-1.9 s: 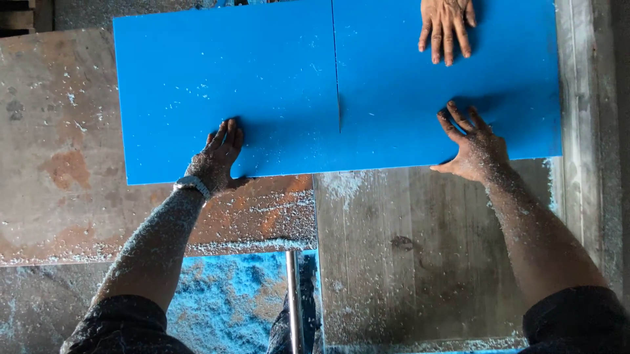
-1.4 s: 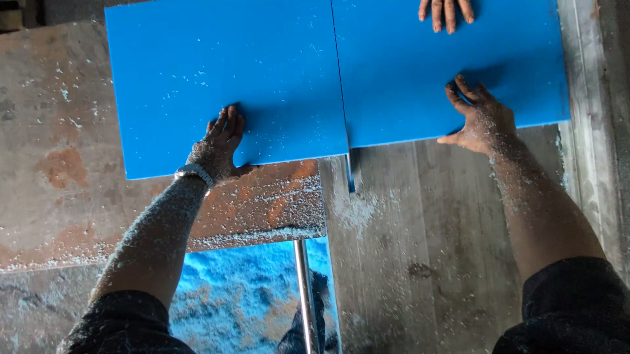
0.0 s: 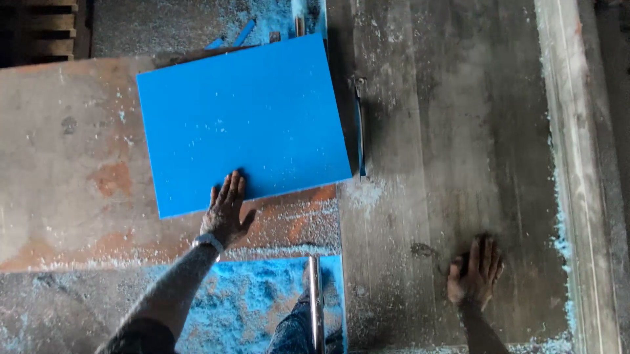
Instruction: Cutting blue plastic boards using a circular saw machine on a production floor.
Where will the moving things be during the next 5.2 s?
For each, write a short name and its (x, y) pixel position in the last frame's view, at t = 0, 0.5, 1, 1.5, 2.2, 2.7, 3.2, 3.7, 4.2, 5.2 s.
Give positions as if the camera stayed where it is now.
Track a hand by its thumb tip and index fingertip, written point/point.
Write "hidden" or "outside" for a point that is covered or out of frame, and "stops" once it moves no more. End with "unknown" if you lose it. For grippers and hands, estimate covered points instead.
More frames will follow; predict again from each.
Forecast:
blue plastic board: (244, 126) (247, 169) (247, 211) (279, 232) (349, 249) (340, 244) (379, 243) (422, 230) (406, 221) (424, 219)
rusty metal sliding table: (108, 167) (106, 188) (141, 229) stops
left hand: (253, 211)/(240, 179) (255, 250)/(242, 217) (187, 237)/(164, 230) (203, 243)/(191, 241) (293, 268)/(271, 260) (288, 263)/(260, 262) (312, 253)/(281, 245) (359, 235)/(322, 224) (357, 236)/(319, 224) (413, 297)/(410, 255)
right hand: (453, 261)/(478, 239) (372, 246)/(391, 227) (336, 273)/(352, 269) (368, 315)/(384, 301) (483, 188)/(502, 178) (488, 335)/(508, 335) (445, 323)/(448, 319) (477, 305)/(472, 313) (471, 293)/(477, 305) (452, 298)/(465, 260)

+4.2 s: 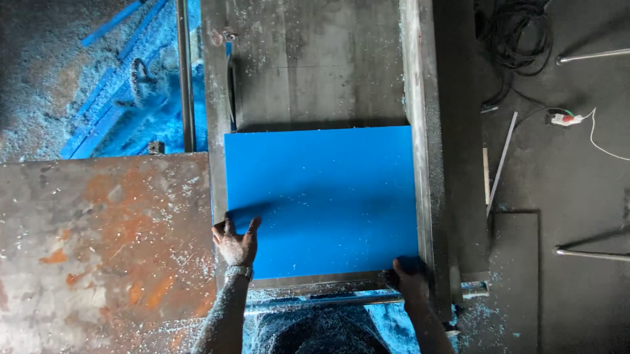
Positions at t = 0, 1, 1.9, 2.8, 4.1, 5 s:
blue plastic board: (321, 202) (311, 214) (329, 209) (325, 204) (320, 187) (318, 158)
left hand: (258, 220)/(226, 213) (315, 273)/(307, 233) (314, 266)/(311, 228) (314, 264)/(311, 225) (305, 249)/(311, 207) (306, 227)/(312, 181)
right hand: (394, 263)/(406, 274) (355, 270)/(359, 232) (358, 265)/(361, 224) (358, 262)/(363, 218) (356, 247)/(361, 201) (357, 224)/(361, 177)

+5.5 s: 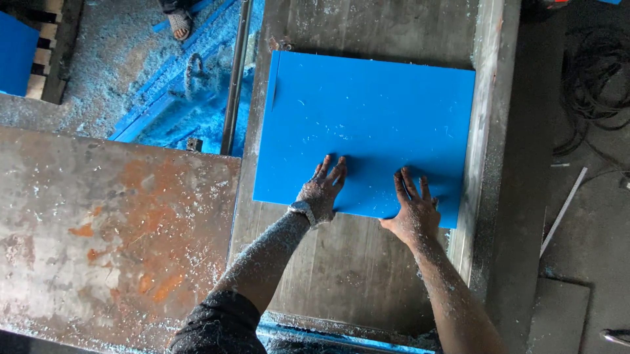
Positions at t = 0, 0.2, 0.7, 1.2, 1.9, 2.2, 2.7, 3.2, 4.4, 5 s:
blue plastic board: (365, 139) (369, 118) (371, 76) (361, 38) outside outside outside outside hidden hidden
blue plastic board: hidden (80, 174) (80, 174) (80, 174) (80, 174) (80, 174) (80, 174) (80, 174) (80, 174) (59, 181)
left hand: (328, 211)/(344, 168) (331, 201)/(347, 155) (345, 175)/(357, 124) (347, 142)/(358, 97) (343, 73)/(349, 30) (360, 18)/outside (387, 139)/(387, 118) (299, 283)/(297, 266) (159, 323)/(168, 322) (38, 248)/(45, 250)
right hand: (379, 221)/(397, 172) (382, 209)/(400, 158) (391, 182)/(410, 129) (393, 156)/(411, 99) (386, 180)/(406, 158) (389, 211)/(404, 191) (383, 201)/(399, 176) (413, 164)/(426, 152) (276, 203)/(290, 211) (283, 219)/(295, 215)

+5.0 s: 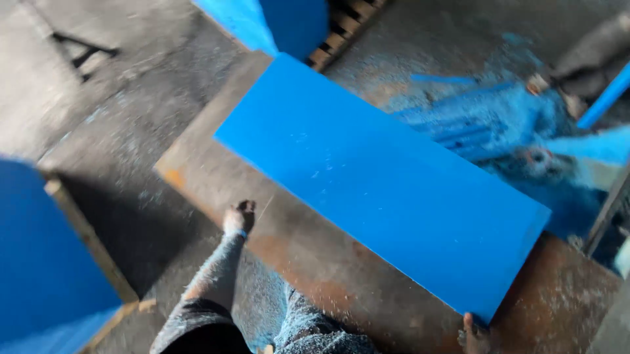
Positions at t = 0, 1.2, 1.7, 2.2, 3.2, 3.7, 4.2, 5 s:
blue plastic board: (379, 187) (395, 227) (514, 315) outside outside outside outside outside
right hand: (483, 312)/(484, 311) outside outside outside outside outside outside outside

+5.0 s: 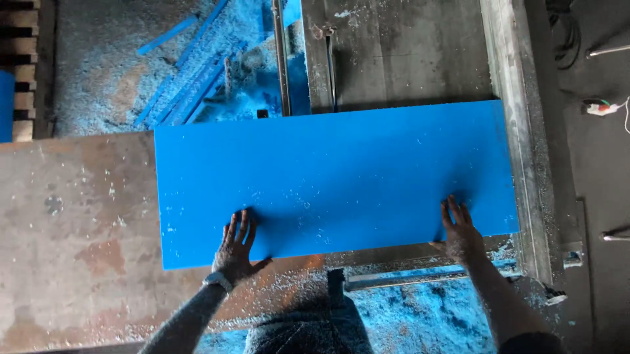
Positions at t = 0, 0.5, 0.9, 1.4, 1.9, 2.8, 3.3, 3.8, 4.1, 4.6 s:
blue plastic board: (337, 182) (335, 177) (337, 179) (316, 178) (333, 165) (329, 151) (311, 146) (325, 125) (328, 118) (327, 116)
rusty metal sliding table: (103, 241) (103, 241) (103, 241) (129, 232) (105, 227) (115, 224) (229, 262) (106, 207) (100, 204) (105, 202)
left hand: (271, 259)/(253, 217) (265, 255)/(248, 217) (264, 256)/(248, 217) (255, 249)/(241, 210) (260, 244)/(244, 205) (258, 231)/(239, 192) (249, 222)/(232, 182) (251, 211)/(230, 172) (253, 208)/(232, 166) (254, 206)/(233, 163)
right hand: (431, 244)/(444, 203) (437, 240)/(444, 194) (436, 243)/(449, 200) (429, 234)/(443, 191) (432, 228)/(444, 185) (432, 215)/(444, 170) (425, 201)/(440, 155) (429, 187)/(440, 139) (432, 183)/(440, 134) (433, 179)/(438, 129)

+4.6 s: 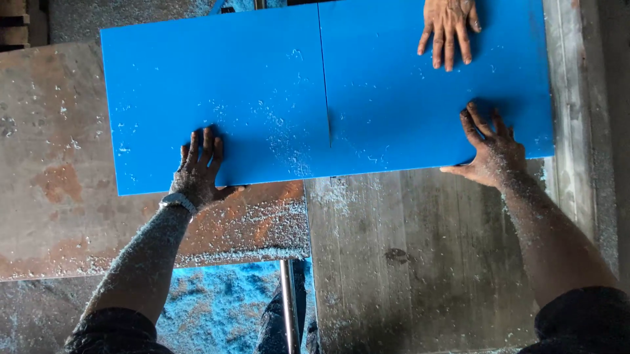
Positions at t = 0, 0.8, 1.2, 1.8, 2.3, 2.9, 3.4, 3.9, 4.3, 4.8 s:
blue plastic board: (328, 88) (191, 90) (190, 129) (194, 172) (205, 216) (217, 260) (310, 259) (337, 254) (344, 255) (359, 256)
rusty metal sliding table: (79, 172) (81, 202) (73, 190) (27, 211) (30, 245) (154, 250) stops
left hand: (241, 187)/(218, 138) (212, 182)/(186, 136) (217, 212)/(190, 175) (222, 249)/(196, 213) (216, 281)/(202, 250) (142, 270)/(138, 263) (237, 278)/(216, 266) (275, 274)/(243, 266) (287, 276)/(259, 270) (290, 267)/(256, 261)
right hand: (448, 172)/(462, 113) (473, 205)/(495, 182) (485, 226)/(505, 206) (422, 274)/(446, 259) (320, 301)/(338, 283) (316, 329)/(334, 303) (410, 336)/(431, 309) (467, 226)/(481, 222) (502, 192)/(521, 183) (453, 345)/(453, 345)

